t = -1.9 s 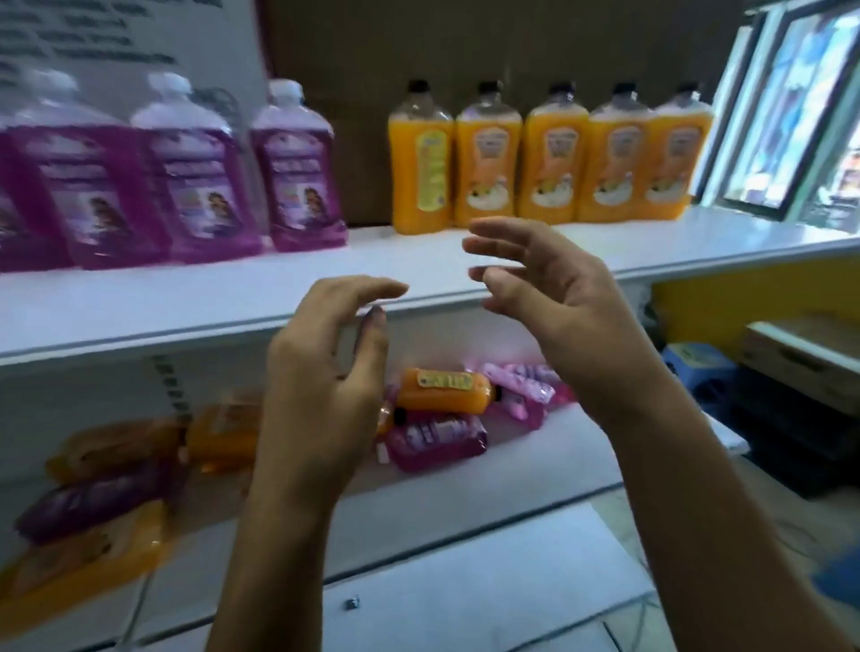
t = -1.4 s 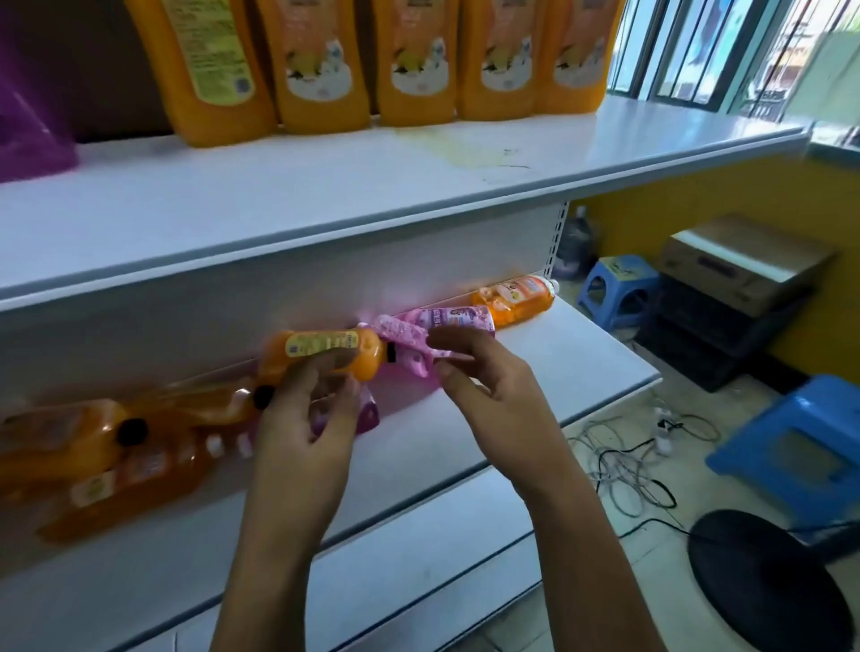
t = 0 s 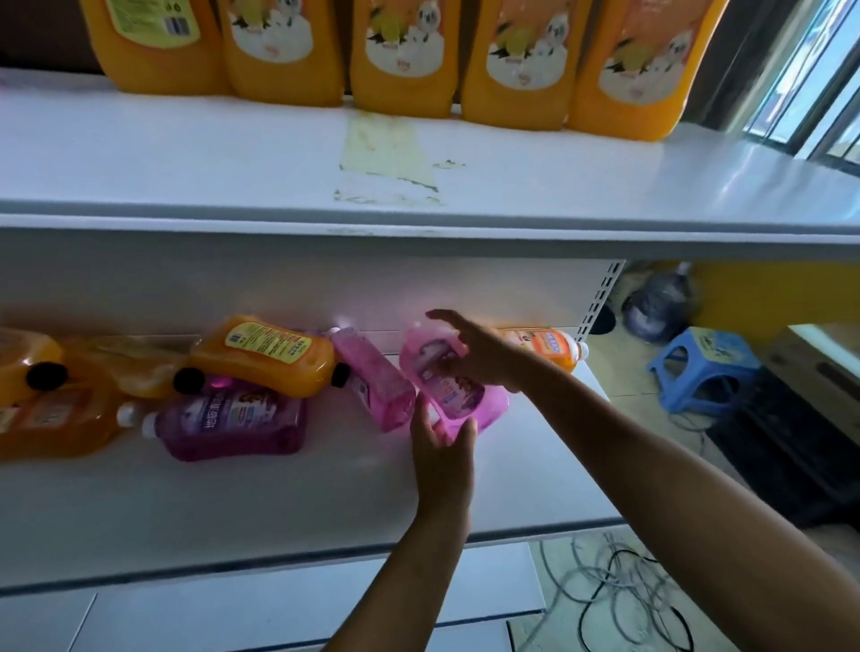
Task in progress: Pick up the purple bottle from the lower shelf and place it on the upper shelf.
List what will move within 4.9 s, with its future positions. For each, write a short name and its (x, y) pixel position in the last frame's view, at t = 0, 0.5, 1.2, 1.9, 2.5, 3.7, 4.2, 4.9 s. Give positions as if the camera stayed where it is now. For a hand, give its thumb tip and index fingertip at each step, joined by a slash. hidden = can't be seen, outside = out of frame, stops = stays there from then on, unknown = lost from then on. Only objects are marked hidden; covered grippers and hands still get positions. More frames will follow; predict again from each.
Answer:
purple bottle with white cap: (450, 383) (406, 368) outside hidden hidden outside outside outside
left hand: (470, 413)/(440, 383) (435, 408)/(363, 327) outside unknown
right hand: (438, 368)/(426, 314) (414, 353)/(407, 277) outside unknown

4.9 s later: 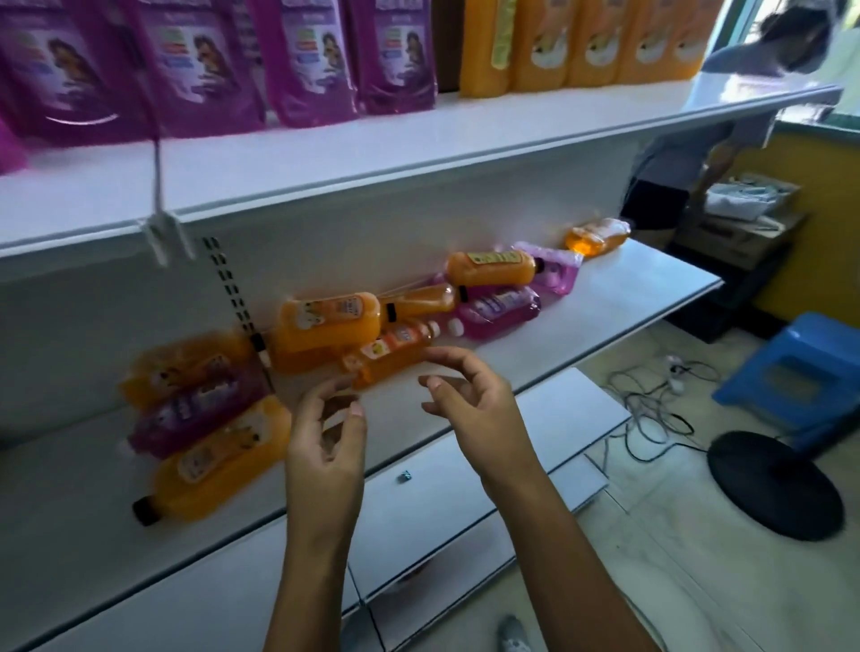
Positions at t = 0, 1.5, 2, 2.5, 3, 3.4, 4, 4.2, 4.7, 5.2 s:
purple bottle with white cap: (494, 312) (495, 314) (517, 323) (558, 297) (506, 293) (348, 375) hidden hidden (14, 16) (14, 15)
left hand: (357, 402)/(357, 377) (489, 311)/(470, 301) (496, 303)/(477, 290) (541, 271)/(529, 263) (549, 312)/(480, 278) (401, 393)/(287, 378) unknown
right hand: (432, 377)/(424, 351) (512, 317)/(506, 293) (531, 340)/(520, 296) (556, 311)/(544, 248) (505, 303)/(485, 237) (352, 375)/(276, 287) unknown

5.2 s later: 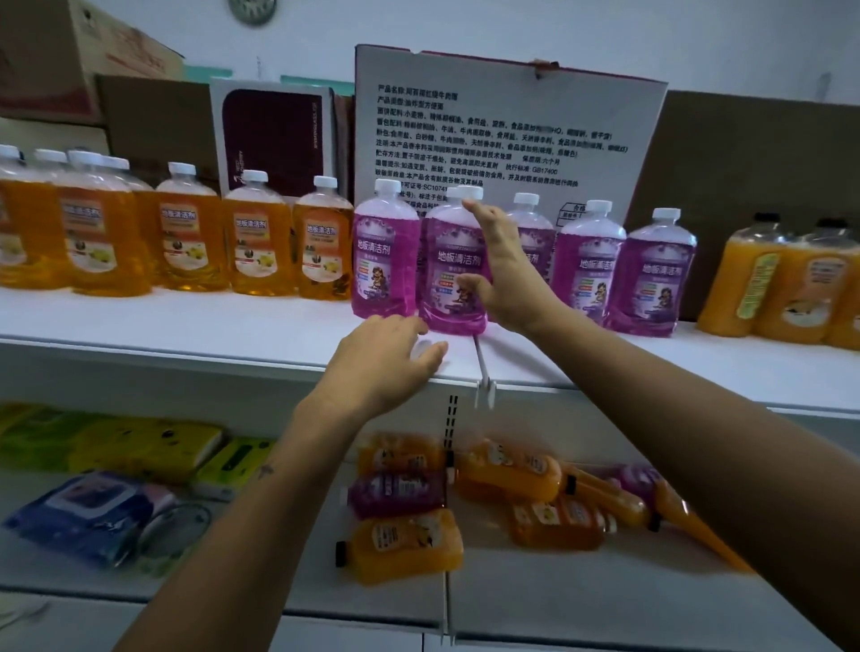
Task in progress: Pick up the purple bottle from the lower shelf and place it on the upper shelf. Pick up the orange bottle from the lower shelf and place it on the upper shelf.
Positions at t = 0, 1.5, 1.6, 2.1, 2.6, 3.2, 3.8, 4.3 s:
orange bottle with black cap: (400, 544) (391, 544) (390, 547) (466, 572) (662, 564) outside outside (839, 307)
left hand: (441, 336)/(424, 324) (398, 574)/(363, 508) (400, 566)/(359, 511) (472, 577)/(423, 518) (705, 602)/(650, 538) outside outside outside/(814, 297)
right hand: (464, 282)/(462, 204) (408, 583)/(404, 505) (399, 594)/(405, 507) (475, 596)/(490, 556) (709, 602)/(691, 580) outside outside outside

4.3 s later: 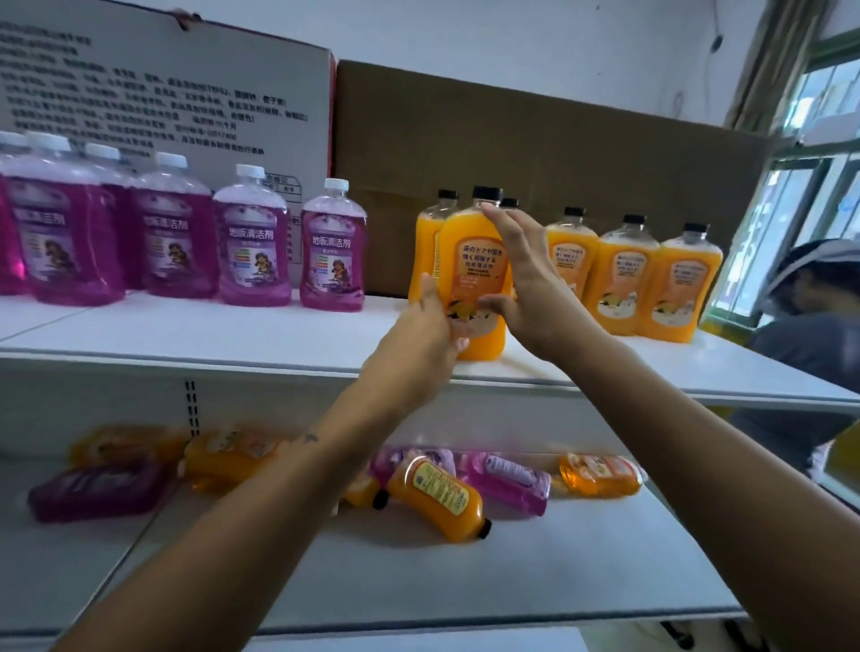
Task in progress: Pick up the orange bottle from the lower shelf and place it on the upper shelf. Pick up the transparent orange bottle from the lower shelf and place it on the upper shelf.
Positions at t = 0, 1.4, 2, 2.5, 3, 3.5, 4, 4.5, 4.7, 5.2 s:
orange bottle with black cap: (474, 278) (449, 280) stops
transparent orange bottle with white cap: (601, 475) (601, 475) (601, 475) (614, 477) (637, 521) (620, 539) (451, 532) (67, 531) outside outside
left hand: (467, 333)/(431, 266) (551, 590)/(556, 548) (601, 483)/(593, 460) (604, 511)/(592, 462) (671, 579)/(612, 505) (647, 569)/(600, 521) (477, 580)/(411, 484) (129, 609)/(18, 478) outside outside
right hand: (484, 297)/(484, 206) (630, 611)/(635, 564) (639, 516)/(642, 497) (616, 484)/(634, 470) (643, 508)/(639, 483) (629, 518)/(625, 482) (442, 525)/(450, 430) (47, 587)/(1, 376) outside outside

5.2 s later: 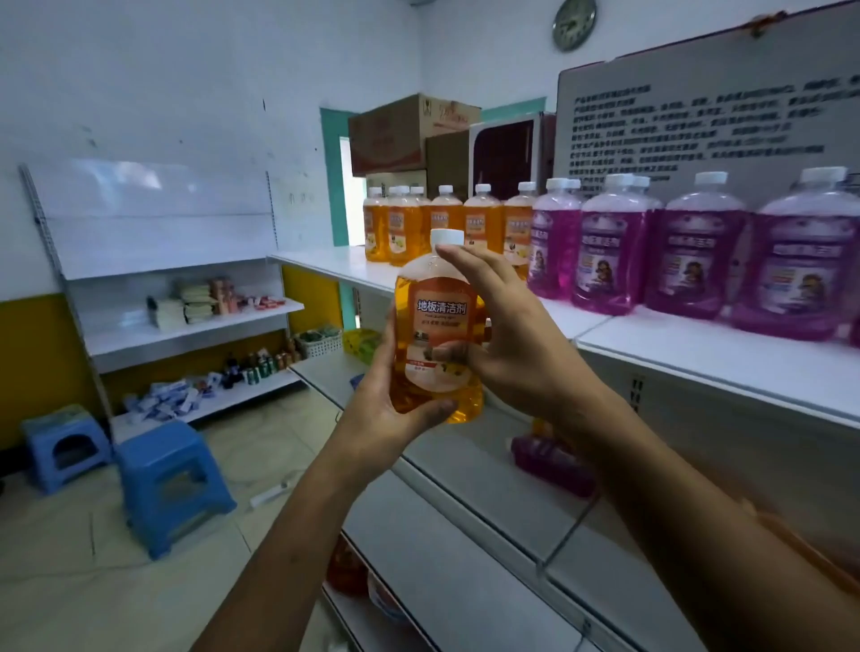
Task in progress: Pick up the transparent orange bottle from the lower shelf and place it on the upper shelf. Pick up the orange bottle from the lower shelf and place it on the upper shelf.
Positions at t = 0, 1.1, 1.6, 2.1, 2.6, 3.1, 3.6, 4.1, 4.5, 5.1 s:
transparent orange bottle with white cap: (438, 332) (400, 241) (426, 233) (416, 231) stops
orange bottle with black cap: (689, 496) (689, 496) (689, 496) (689, 496) (689, 496) (689, 496) (686, 496) (686, 493) (600, 463) (427, 419)
left hand: (462, 394)/(404, 303) (400, 271)/(402, 227) (412, 270)/(411, 259) (373, 257)/(380, 247) (445, 421)/(459, 413) (592, 509)/(604, 475) (651, 510)/(678, 452) (672, 480)/(668, 460) (561, 464)/(569, 414) (397, 429)/(412, 380)
right hand: (445, 347)/(440, 245) (397, 243)/(388, 194) (433, 245)/(418, 197) (400, 253)/(399, 212) (509, 463)/(505, 427) (698, 576)/(718, 551) (678, 525)/(724, 503) (695, 476)/(760, 500) (612, 451)/(660, 433) (421, 399)/(450, 368)

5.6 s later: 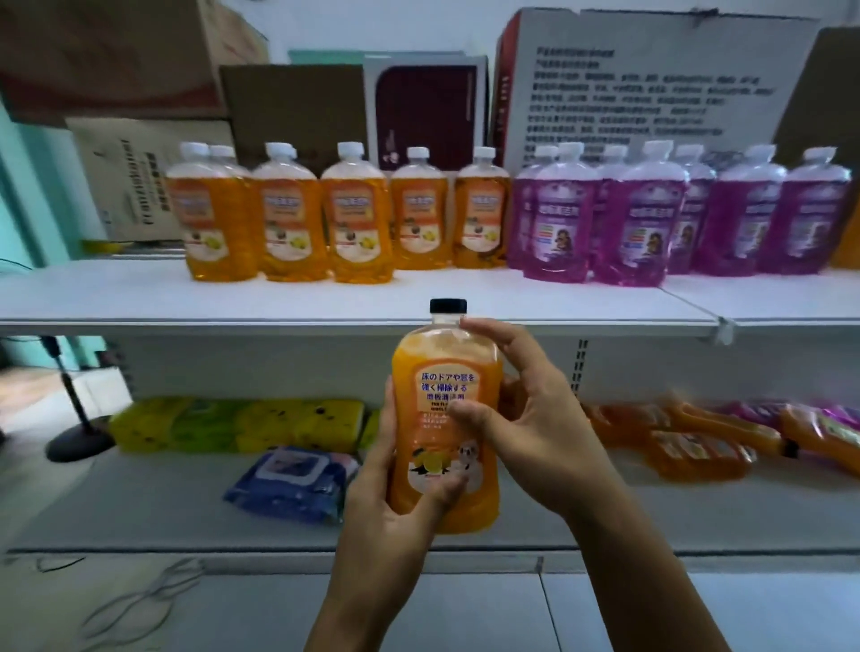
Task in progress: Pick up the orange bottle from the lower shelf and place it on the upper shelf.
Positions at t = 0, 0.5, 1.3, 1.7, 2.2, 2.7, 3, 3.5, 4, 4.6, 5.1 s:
orange bottle with black cap: (446, 419) (611, 343) outside outside outside outside outside outside stops
orange bottle with black cap and yellow label: (825, 434) (825, 434) (825, 434) (825, 434) (825, 434) (825, 434) (825, 434) (825, 434) (825, 434) (834, 441) (816, 450)
left hand: (470, 471)/(392, 388) (656, 408)/(573, 283) outside outside outside outside outside outside outside outside/(854, 426) (836, 447)/(833, 424)
right hand: (450, 404)/(462, 327) (622, 375)/(664, 212) outside outside outside outside outside outside outside outside outside/(844, 433)

